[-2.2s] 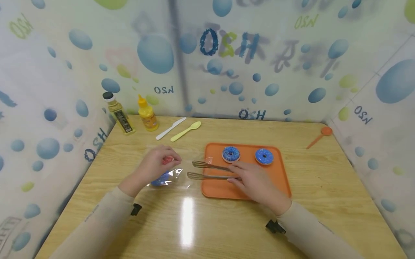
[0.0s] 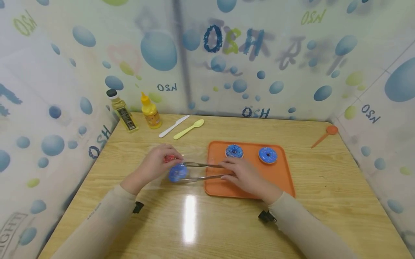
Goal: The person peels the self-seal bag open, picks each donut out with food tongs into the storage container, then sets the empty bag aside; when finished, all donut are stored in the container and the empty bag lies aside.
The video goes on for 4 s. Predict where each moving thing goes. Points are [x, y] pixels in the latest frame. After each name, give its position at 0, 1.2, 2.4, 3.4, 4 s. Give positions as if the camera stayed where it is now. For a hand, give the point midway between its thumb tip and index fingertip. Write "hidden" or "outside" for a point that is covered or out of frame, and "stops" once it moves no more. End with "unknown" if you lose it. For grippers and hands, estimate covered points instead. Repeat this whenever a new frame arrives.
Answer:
metal food tongs: [207, 171] [260, 174] [306, 182] [295, 173] [255, 170]
blue sprinkled donut: [178, 173] [227, 168] [269, 175] stops
right hand: [215, 172] [270, 177] [314, 187] [302, 180] [261, 174]

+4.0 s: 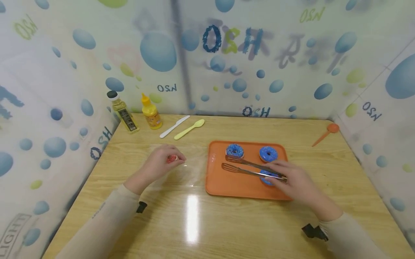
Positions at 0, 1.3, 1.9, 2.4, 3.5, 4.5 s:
metal food tongs: [255, 169] [212, 168] [201, 163] [195, 162] [208, 168] [250, 180]
red sprinkled donut: [171, 158] [171, 158] [171, 158] [171, 158] [178, 164] [219, 172]
left hand: [181, 161] [182, 161] [182, 161] [182, 161] [179, 163] [174, 164]
right hand: [261, 173] [215, 170] [205, 165] [199, 163] [212, 169] [257, 184]

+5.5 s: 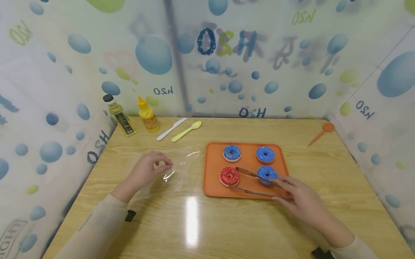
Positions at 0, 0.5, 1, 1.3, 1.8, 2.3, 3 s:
metal food tongs: [261, 185] [280, 175] [316, 165] [321, 169] stops
right hand: [268, 190] [284, 181] [320, 173] [327, 176] [327, 179] stops

